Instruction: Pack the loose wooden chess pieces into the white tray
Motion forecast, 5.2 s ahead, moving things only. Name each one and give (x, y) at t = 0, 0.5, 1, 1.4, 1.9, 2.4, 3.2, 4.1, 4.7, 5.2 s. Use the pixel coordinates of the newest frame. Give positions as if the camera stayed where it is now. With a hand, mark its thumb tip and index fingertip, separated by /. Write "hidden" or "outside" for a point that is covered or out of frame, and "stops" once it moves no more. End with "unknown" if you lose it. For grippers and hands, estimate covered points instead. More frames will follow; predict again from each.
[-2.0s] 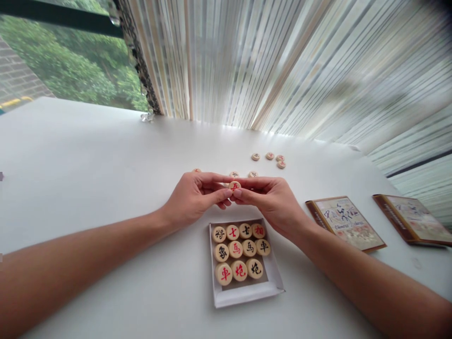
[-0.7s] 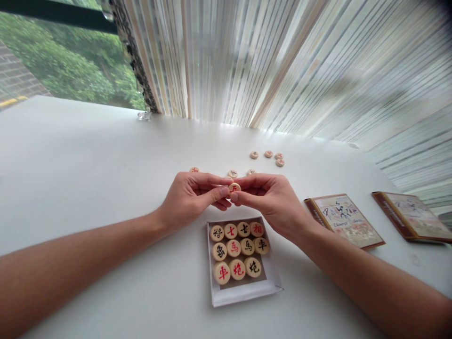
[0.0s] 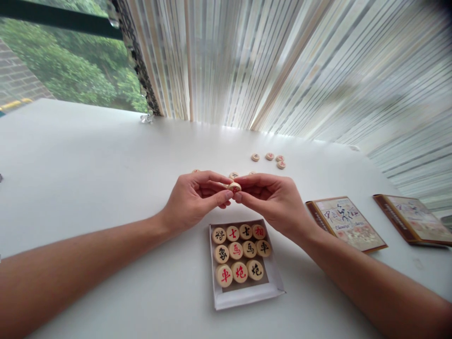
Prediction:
round wooden chess piece with red character: (234, 187) (234, 187) (235, 192) (236, 194) (236, 195) (237, 197) (235, 192) (236, 197) (259, 195) (279, 271)
left hand: (241, 198)/(235, 186) (238, 197)/(236, 184) (240, 205)/(241, 182) (239, 208)/(246, 194) (240, 210)/(242, 190) (238, 207)/(242, 195) (237, 201)/(236, 192) (237, 201)/(230, 188) (229, 191)/(230, 186) (234, 200)/(232, 186)
right hand: (231, 201)/(234, 183) (232, 199)/(232, 182) (232, 192)/(229, 197) (226, 199)/(236, 209) (229, 201)/(237, 207) (225, 209)/(237, 208) (237, 202)/(228, 198) (235, 208)/(232, 196) (260, 204)/(258, 199) (286, 278)/(281, 271)

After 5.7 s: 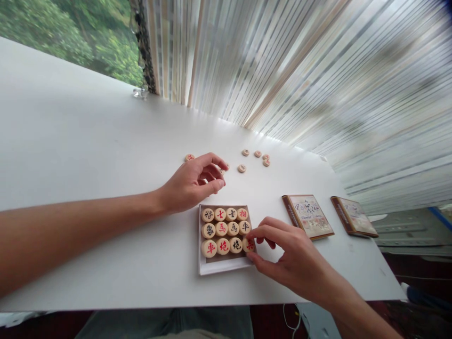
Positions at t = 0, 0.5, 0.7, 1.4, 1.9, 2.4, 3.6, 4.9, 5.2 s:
round wooden chess piece with red character: (189, 158) (189, 158) (189, 158) (189, 158) (189, 158) (189, 158) (220, 159) stops
left hand: (226, 186)/(226, 173) (226, 186)/(226, 173) (226, 187)/(226, 174) (223, 182)/(224, 174) (181, 112)/(183, 114) (190, 165)/(197, 161) (223, 159)/(217, 160) (226, 164)/(222, 159) (226, 160)/(223, 154)
right hand: (254, 250)/(247, 245) (251, 249)/(247, 251) (251, 250)/(247, 253) (254, 246)/(256, 251) (257, 113)/(258, 124) (211, 176)/(212, 182) (217, 160)/(213, 161) (214, 163)/(216, 159) (216, 160)/(215, 155)

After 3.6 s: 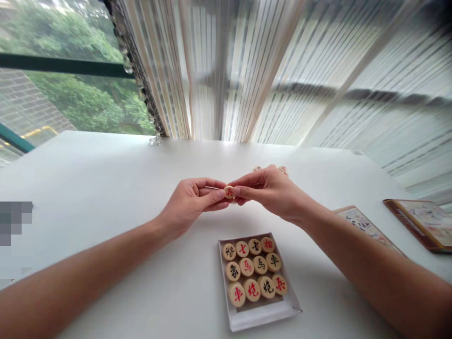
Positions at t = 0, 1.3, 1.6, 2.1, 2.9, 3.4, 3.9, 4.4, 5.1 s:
left hand: (233, 191)/(228, 189) (235, 198)/(232, 190) (235, 195)/(232, 186) (233, 185)/(232, 178) (238, 203)/(237, 185) (238, 197)/(235, 181) (236, 200)/(234, 186) (232, 193)/(227, 180) (236, 205)/(234, 185)
right hand: (226, 195)/(223, 192) (224, 199)/(227, 189) (225, 197)/(224, 187) (228, 192)/(222, 179) (225, 195)/(228, 196) (222, 202)/(226, 192) (224, 200)/(220, 193) (226, 203)/(225, 186) (226, 187)/(228, 208)

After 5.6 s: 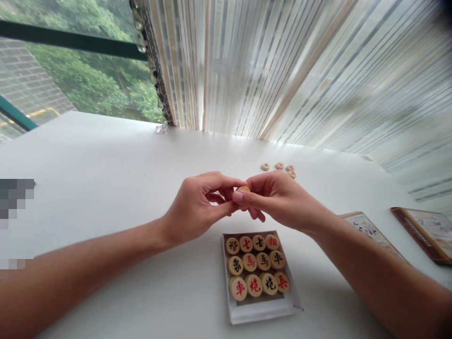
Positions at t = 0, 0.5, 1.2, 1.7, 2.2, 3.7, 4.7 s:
round wooden chess piece with red character: (242, 192) (240, 187) (243, 192) (243, 190) (245, 200) (288, 281) (285, 283)
left hand: (247, 203)/(251, 190) (248, 199)/(245, 185) (250, 205)/(249, 187) (249, 199)/(246, 187) (242, 201)/(246, 201) (234, 197)/(243, 194) (234, 198)/(241, 194)
right hand: (228, 202)/(243, 212) (236, 195)/(245, 207) (239, 193)/(245, 215) (244, 206)/(236, 208) (241, 216)/(234, 206) (293, 292)/(287, 283) (304, 271)/(305, 260)

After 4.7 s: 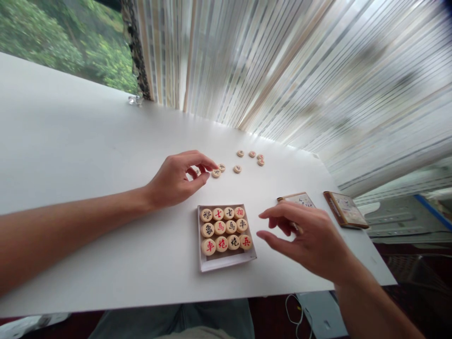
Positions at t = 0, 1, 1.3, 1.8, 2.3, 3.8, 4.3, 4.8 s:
left hand: (210, 174)/(217, 172) (208, 169)/(212, 167) (209, 168)/(213, 167) (207, 170)/(213, 168) (208, 172)/(213, 170) (192, 154)/(197, 152) (202, 175)/(208, 167) (208, 182)/(217, 174)
right hand: (259, 229)/(261, 221) (252, 177)/(249, 176) (254, 174)/(251, 174) (261, 170)/(260, 170) (255, 175)/(252, 173) (251, 178)/(249, 178) (250, 179)/(248, 179) (242, 180)/(239, 178)

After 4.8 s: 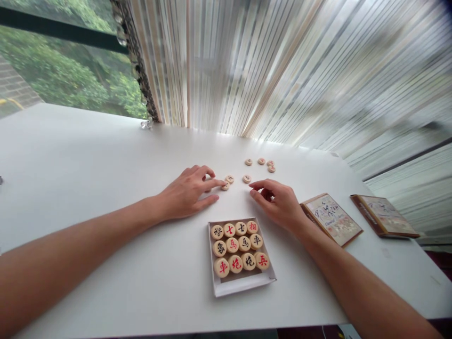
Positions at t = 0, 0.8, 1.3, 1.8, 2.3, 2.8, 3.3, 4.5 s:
round wooden chess piece with black character: (225, 186) (216, 189) (215, 189) (215, 191) (225, 197) (240, 207) (243, 206) (246, 214)
left hand: (217, 196)/(225, 186) (216, 194)/(219, 187) (216, 195)/(221, 188) (216, 195)/(215, 192) (232, 194)/(231, 187) (247, 209)/(247, 201) (250, 211)/(251, 200) (248, 221)/(253, 211)
right hand: (252, 191)/(249, 188) (247, 183)/(245, 172) (246, 184)/(248, 181) (244, 189)/(249, 186) (250, 182)/(248, 182) (240, 205)/(234, 207) (240, 216)/(240, 205) (238, 223)/(243, 213)

